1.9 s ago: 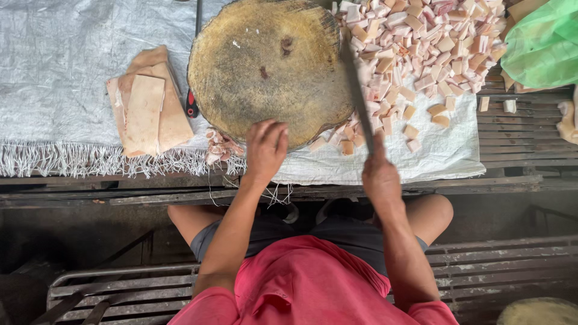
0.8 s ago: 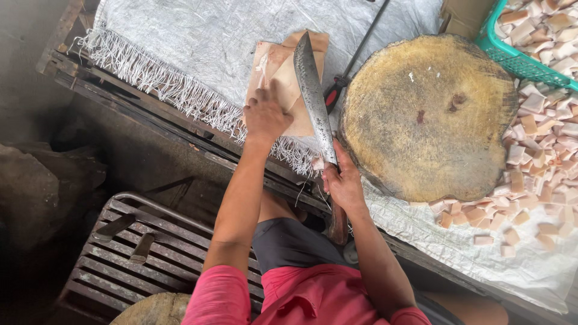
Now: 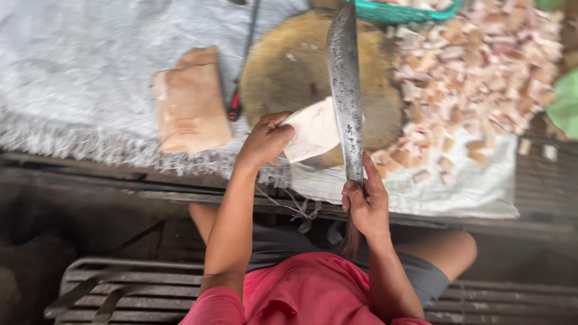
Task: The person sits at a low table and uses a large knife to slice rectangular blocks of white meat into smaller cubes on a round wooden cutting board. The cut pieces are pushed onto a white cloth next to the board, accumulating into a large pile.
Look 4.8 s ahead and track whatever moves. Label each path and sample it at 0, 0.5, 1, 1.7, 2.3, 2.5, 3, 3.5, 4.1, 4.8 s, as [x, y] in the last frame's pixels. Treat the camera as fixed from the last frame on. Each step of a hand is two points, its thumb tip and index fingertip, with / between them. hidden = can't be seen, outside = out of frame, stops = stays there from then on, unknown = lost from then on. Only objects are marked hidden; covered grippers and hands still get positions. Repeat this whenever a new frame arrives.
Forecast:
large machete knife: [349, 117] [384, 136] [458, 126] [364, 131] [368, 136] [376, 134] [395, 116] [364, 137] [341, 139] [422, 144]
narrow slab of pork fat: [313, 129] [340, 133] [347, 129] [334, 132] [329, 132] [329, 133] [331, 132] [328, 137] [323, 137] hidden
left hand: [289, 132]/[302, 124] [324, 132]/[316, 124] [324, 130]/[318, 127] [317, 130]/[311, 127] [318, 130]/[309, 130] [317, 131]/[314, 128] [313, 133]/[306, 131] [320, 137]/[313, 130] [320, 150]/[306, 121] [335, 155]/[403, 120]
right hand: [352, 187]/[365, 155] [387, 207]/[400, 181] [406, 198]/[422, 172] [382, 198]/[390, 172] [388, 204]/[396, 174] [387, 202]/[397, 175] [403, 212]/[418, 195] [377, 203]/[386, 177] [366, 203]/[371, 176] [409, 203]/[428, 181]

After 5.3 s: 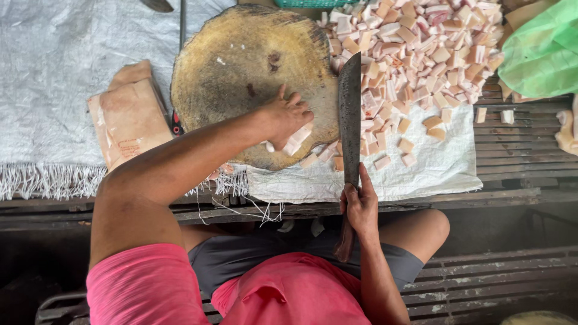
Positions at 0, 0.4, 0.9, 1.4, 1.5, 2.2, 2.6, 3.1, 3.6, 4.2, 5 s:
large machete knife: [350, 135] [327, 115] [305, 128] [325, 144] [321, 141] [312, 128] [299, 137] [296, 140] [324, 135] [332, 137] [339, 119]
small pork fat strip: hidden hidden hidden [231, 103] [231, 103] [231, 103] [231, 103] [231, 103] [241, 102] [243, 111] [243, 111]
left hand: [276, 149]/[309, 114] [260, 111]/[262, 85] [235, 95]/[222, 80] [297, 147]/[289, 128] [292, 156]/[287, 133] [268, 151]/[282, 140] [269, 149]/[283, 141] [271, 145]/[280, 142] [237, 111]/[228, 84] [279, 146]/[287, 137] [269, 150]/[281, 142]
right hand: [349, 187]/[363, 163] [329, 172]/[343, 147] [312, 175]/[320, 148] [337, 204]/[342, 173] [336, 199]/[343, 173] [338, 196]/[341, 168] [330, 203]/[329, 175] [329, 208]/[329, 181] [345, 200]/[349, 175] [343, 201]/[353, 174] [350, 207]/[363, 185]

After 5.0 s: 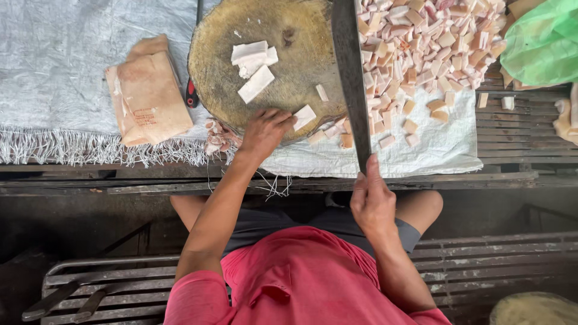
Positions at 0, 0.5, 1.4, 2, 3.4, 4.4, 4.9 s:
large machete knife: [353, 90] [324, 101] [349, 103] [332, 105] [362, 102] [358, 90] [349, 93]
small pork fat strip: [256, 84] [256, 84] [300, 116] [302, 121] hidden hidden hidden
small pork fat strip: [249, 51] [249, 51] [249, 51] [249, 51] [280, 77] [301, 118] [299, 120]
left hand: [279, 126]/[292, 118] [282, 123]/[293, 118] [289, 129]/[289, 110] [292, 135]/[291, 121] [273, 89]/[274, 75] [278, 131]/[291, 120] [288, 127]/[289, 122]
right hand: [360, 179]/[375, 155] [344, 180]/[350, 157] [362, 168]/[370, 143] [357, 182]/[363, 151] [370, 168]/[379, 143] [366, 181]/[381, 160] [360, 183]/[373, 160]

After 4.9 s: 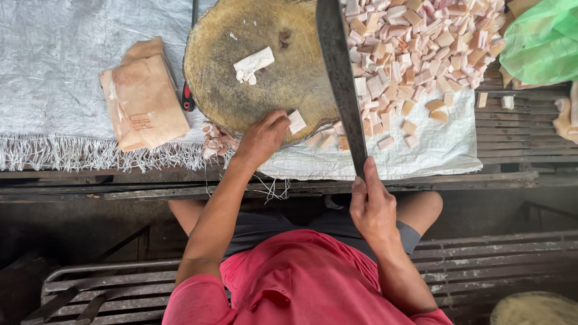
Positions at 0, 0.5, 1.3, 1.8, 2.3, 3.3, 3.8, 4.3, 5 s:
large machete knife: [345, 95] [306, 121] [383, 82] [350, 88] [336, 90] [375, 89] [354, 89] [206, 106] [194, 103]
wide stamped slab of pork skin: [144, 103] [144, 103] [144, 103] [144, 103] [144, 103] [144, 103] [144, 103] [144, 103] [114, 99]
small pork fat strip: [254, 62] [259, 59] [298, 114] [294, 118] [290, 123] hidden hidden hidden hidden
left hand: [285, 129]/[286, 124] [251, 80]/[246, 60] [278, 131]/[284, 111] [273, 131]/[282, 123] [276, 132]/[282, 124] [342, 111]/[342, 87] [330, 105]/[335, 76] [210, 135]/[185, 105] [168, 125]/[160, 111]
right hand: [357, 183]/[370, 160] [340, 194]/[342, 165] [380, 174]/[398, 149] [364, 178]/[376, 153] [355, 183]/[367, 157] [382, 154]/[401, 131] [361, 154]/[370, 127] [243, 151]/[234, 124] [227, 147]/[222, 122]

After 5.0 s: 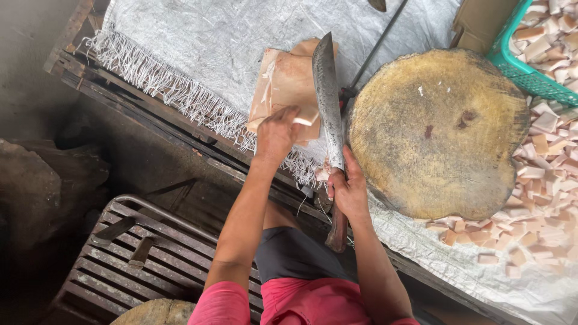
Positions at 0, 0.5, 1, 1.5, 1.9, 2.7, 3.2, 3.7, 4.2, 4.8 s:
large machete knife: [331, 117] [397, 128] [529, 210] [459, 187] [528, 196] [472, 194] [462, 200] [437, 188] outside [455, 191]
wide stamped slab of pork skin: [287, 90] [328, 65] [447, 182] [445, 181] [442, 181] [423, 189] [432, 189] [427, 186] [428, 187] [421, 189]
left hand: [295, 122]/[296, 107] [305, 45]/[304, 29] [386, 151]/[385, 144] [390, 164]/[386, 159] [395, 163]/[388, 155] [406, 168]/[403, 158] [425, 169]/[425, 133] [405, 162]/[400, 144] [405, 162]/[399, 146] [399, 165]/[398, 150]
right hand: [335, 173]/[342, 147] [382, 190]/[402, 163] [468, 273]/[509, 257] [437, 266]/[459, 249] [486, 295]/[527, 284] [450, 263]/[474, 245] [440, 273]/[465, 255] [429, 266]/[448, 246] [503, 308]/[554, 313] [436, 270]/[460, 252]

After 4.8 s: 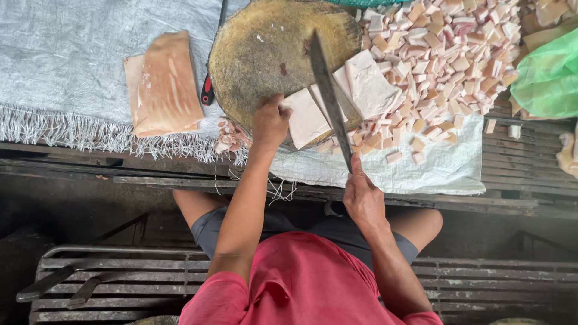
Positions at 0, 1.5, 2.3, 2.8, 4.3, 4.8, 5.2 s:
large machete knife: [332, 107] [324, 105] [380, 96] [397, 106] [418, 110] [350, 104] [307, 106]
wide stamped slab of pork skin: [303, 117] [294, 133] [322, 122] hidden hidden hidden hidden
ragged half slab of pork fat: [369, 85] [369, 85] [369, 85] [369, 85] [384, 87] [303, 114] [290, 126]
long pork fat strip: hidden [344, 98] [344, 98] [346, 82] [300, 42] stops
long pork fat strip: hidden hidden [324, 97] [308, 90] [306, 19] stops
left hand: [290, 109]/[282, 97] [286, 132]/[275, 122] [320, 116]/[323, 89] [356, 129]/[359, 110] [371, 75]/[357, 70] [284, 123]/[276, 122] [281, 133]/[269, 130]
right hand: [350, 180]/[356, 155] [342, 170]/[348, 143] [377, 173]/[393, 146] [385, 172]/[402, 149] [395, 168]/[418, 148] [357, 179]/[368, 153] [340, 177]/[342, 149]

